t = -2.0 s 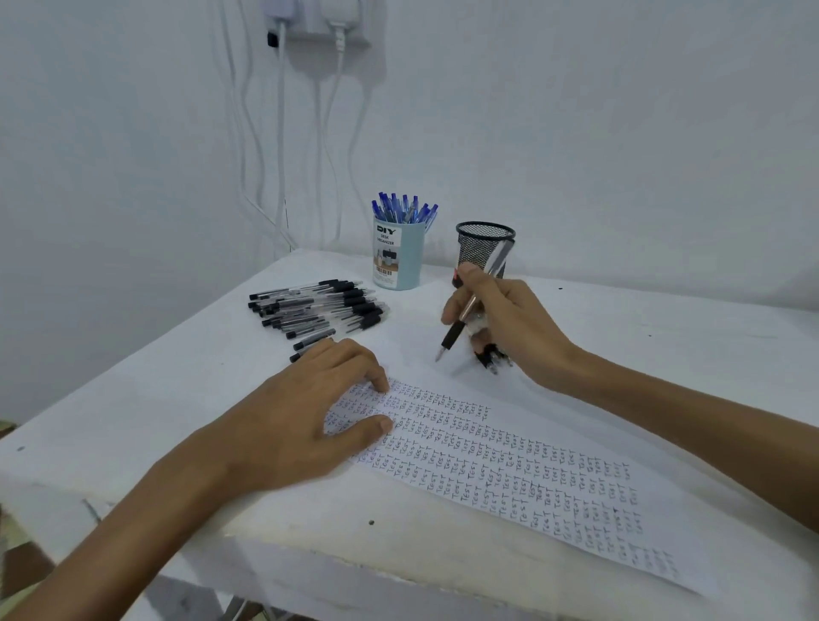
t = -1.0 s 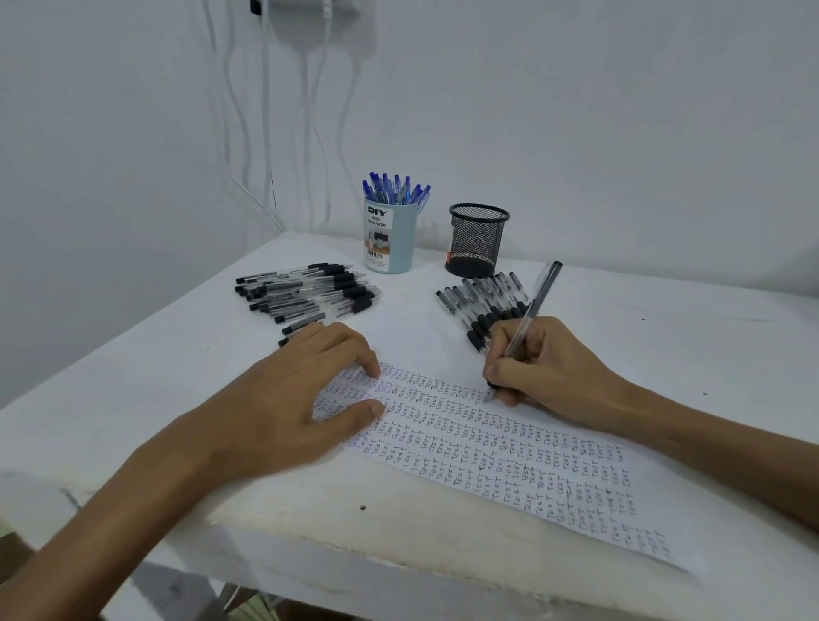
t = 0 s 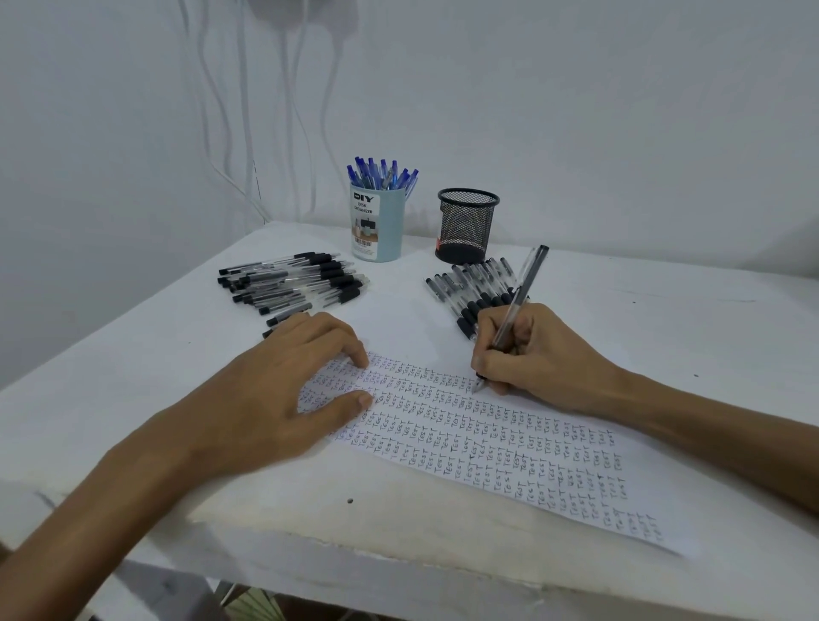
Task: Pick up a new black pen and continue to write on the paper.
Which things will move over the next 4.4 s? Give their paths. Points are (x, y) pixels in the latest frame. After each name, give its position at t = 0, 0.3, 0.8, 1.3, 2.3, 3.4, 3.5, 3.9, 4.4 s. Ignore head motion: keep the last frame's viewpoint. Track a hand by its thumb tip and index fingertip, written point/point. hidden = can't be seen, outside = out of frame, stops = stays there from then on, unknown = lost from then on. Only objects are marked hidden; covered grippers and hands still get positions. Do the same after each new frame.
black pen with clear barrel: (513, 314) (511, 311) (510, 310) (513, 307) (523, 279) hidden hidden hidden hidden
black pen with clear barrel: hidden hidden hidden hidden hidden (312, 305) (312, 306) (358, 286) (426, 273)
right hand: (474, 360)/(483, 366) (475, 358)/(486, 365) (478, 356)/(492, 363) (478, 352)/(491, 359) (522, 251)/(491, 285) (350, 296)/(339, 286) (338, 305)/(325, 291) (366, 277)/(364, 270) (388, 253)/(430, 282)

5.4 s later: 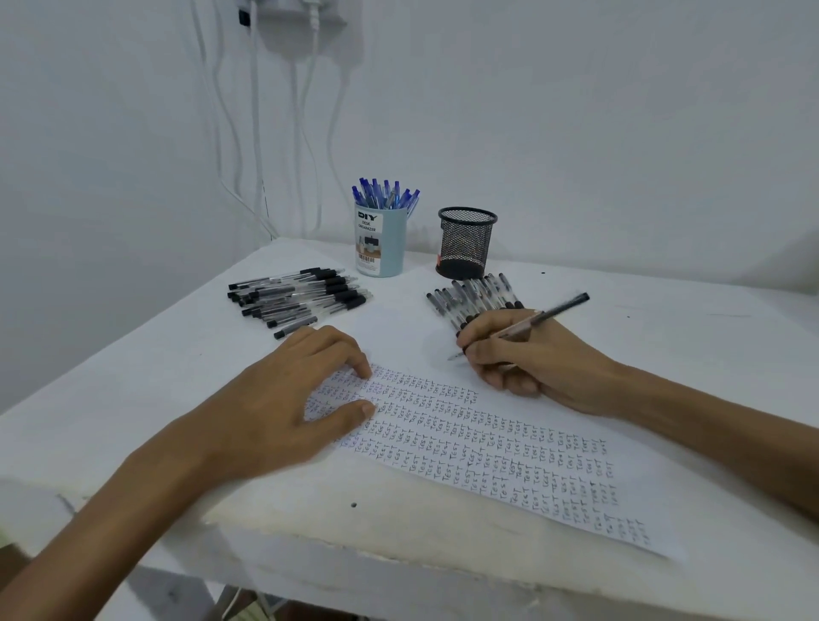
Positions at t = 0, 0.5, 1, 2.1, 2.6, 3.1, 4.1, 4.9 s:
black pen with clear barrel: (522, 325) (516, 326) (513, 325) (513, 322) (518, 312) (513, 313) (491, 295) hidden
right hand: (468, 352)/(462, 358) (479, 372)/(488, 379) (477, 374)/(486, 380) (479, 365)/(491, 374) (483, 350)/(496, 366) (482, 310)/(490, 304) (465, 284)/(495, 288) (341, 291)/(337, 284)

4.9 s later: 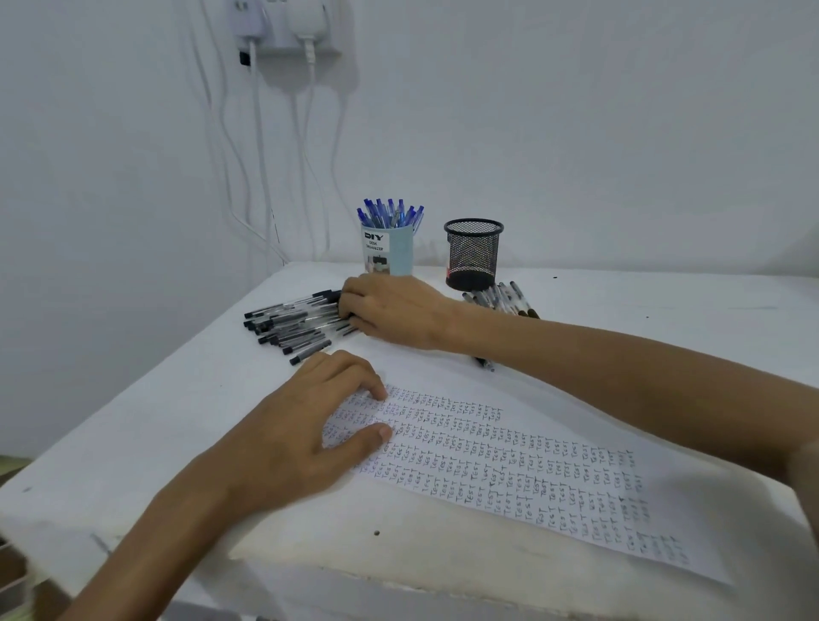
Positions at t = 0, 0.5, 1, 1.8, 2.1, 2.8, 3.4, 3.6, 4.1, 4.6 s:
black pen with clear barrel: (335, 315) (396, 306) (473, 300) (535, 340) (533, 346) (533, 342) (532, 341) (534, 341) (551, 321) (518, 305)
left hand: (388, 429)/(387, 402) (387, 428)/(386, 402) (399, 459)/(374, 402) stops
right hand: (352, 313)/(349, 306) (378, 313)/(439, 311) (450, 271)/(444, 326) (495, 383)/(500, 394) (489, 390)/(503, 400) (492, 387)/(506, 397) (490, 385)/(503, 394) (491, 381)/(505, 393) (508, 336)/(511, 362) (513, 262)/(503, 315)

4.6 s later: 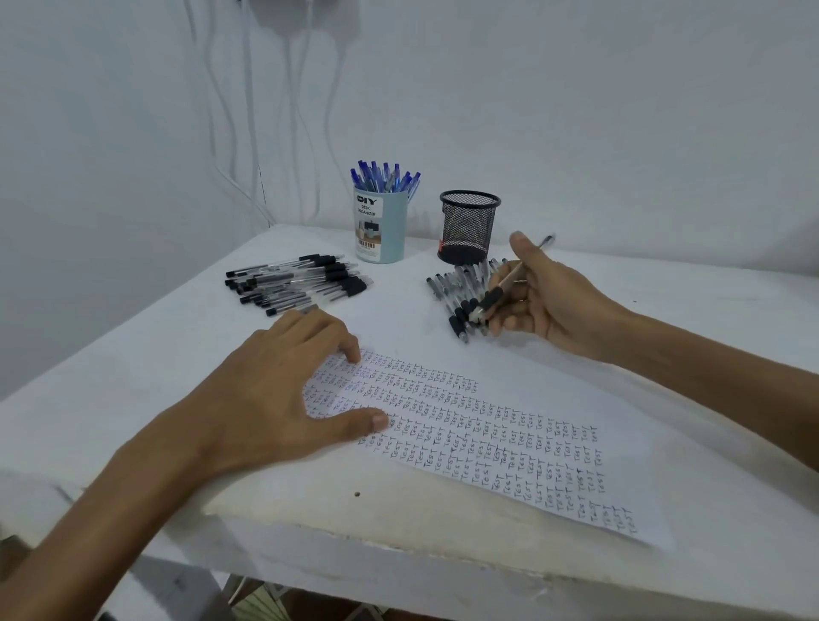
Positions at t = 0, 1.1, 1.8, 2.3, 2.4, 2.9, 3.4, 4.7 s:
black pen with clear barrel: hidden (324, 300) (403, 264) (471, 259) (475, 278) (525, 309) (527, 318) (525, 307)
right hand: (510, 233)/(496, 288) (339, 299)/(332, 290) (369, 256)/(433, 277) (459, 218)/(430, 280) (454, 254)/(435, 303) (478, 355)/(486, 364) (479, 370)/(492, 377) (478, 363)/(492, 371)

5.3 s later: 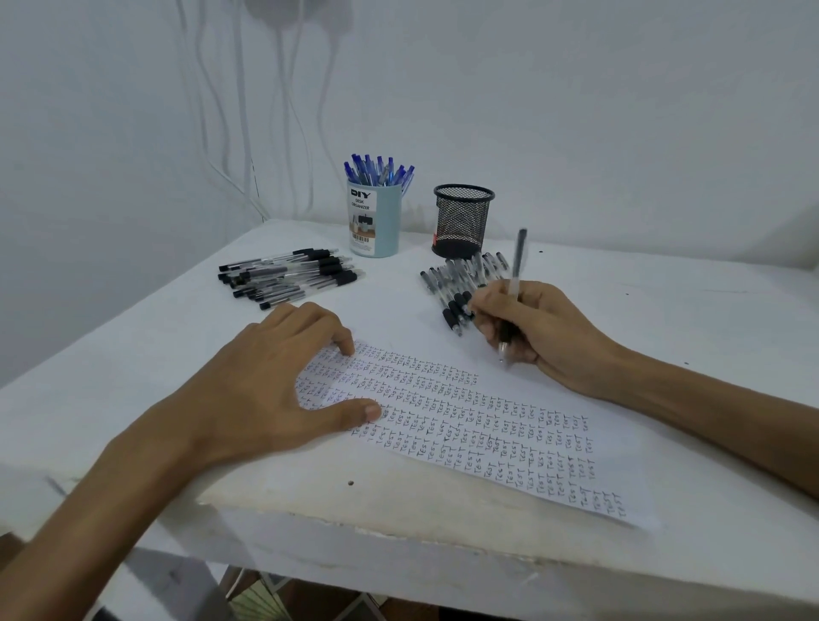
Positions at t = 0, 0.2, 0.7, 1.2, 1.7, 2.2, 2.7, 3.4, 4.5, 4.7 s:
black pen with clear barrel: (513, 294) (512, 291) (516, 256) (504, 276) hidden hidden hidden hidden hidden hidden
black pen with clear barrel: hidden hidden hidden hidden (306, 291) (319, 295) (365, 264) (467, 273) (514, 307) (514, 305)
right hand: (477, 291)/(472, 315) (482, 270)/(476, 302) (488, 259)/(511, 279) (486, 245)/(512, 263) (352, 272)/(343, 270) (327, 292)/(316, 280) (343, 271)/(395, 271) (460, 236)/(434, 295) (476, 354)/(487, 361) (478, 352)/(489, 358)

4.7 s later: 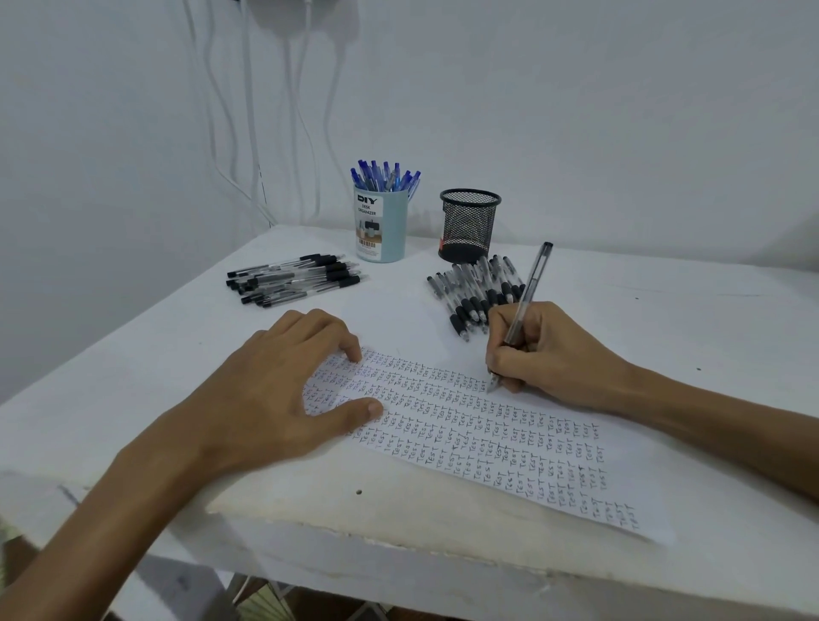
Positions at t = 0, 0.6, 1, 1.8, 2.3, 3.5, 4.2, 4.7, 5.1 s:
black pen with clear barrel: (522, 311) (519, 311) (522, 309) (535, 296) (508, 272) (420, 317) stops
black pen with clear barrel: hidden hidden hidden hidden hidden (303, 265) (338, 252) (456, 231) (500, 286)
right hand: (486, 359)/(497, 365) (488, 355)/(501, 360) (486, 353)/(501, 359) (500, 285)/(494, 326) (493, 240)/(481, 283) (328, 266)/(320, 246) (317, 249)/(357, 263) (428, 209)/(412, 258) (452, 312)/(450, 324)

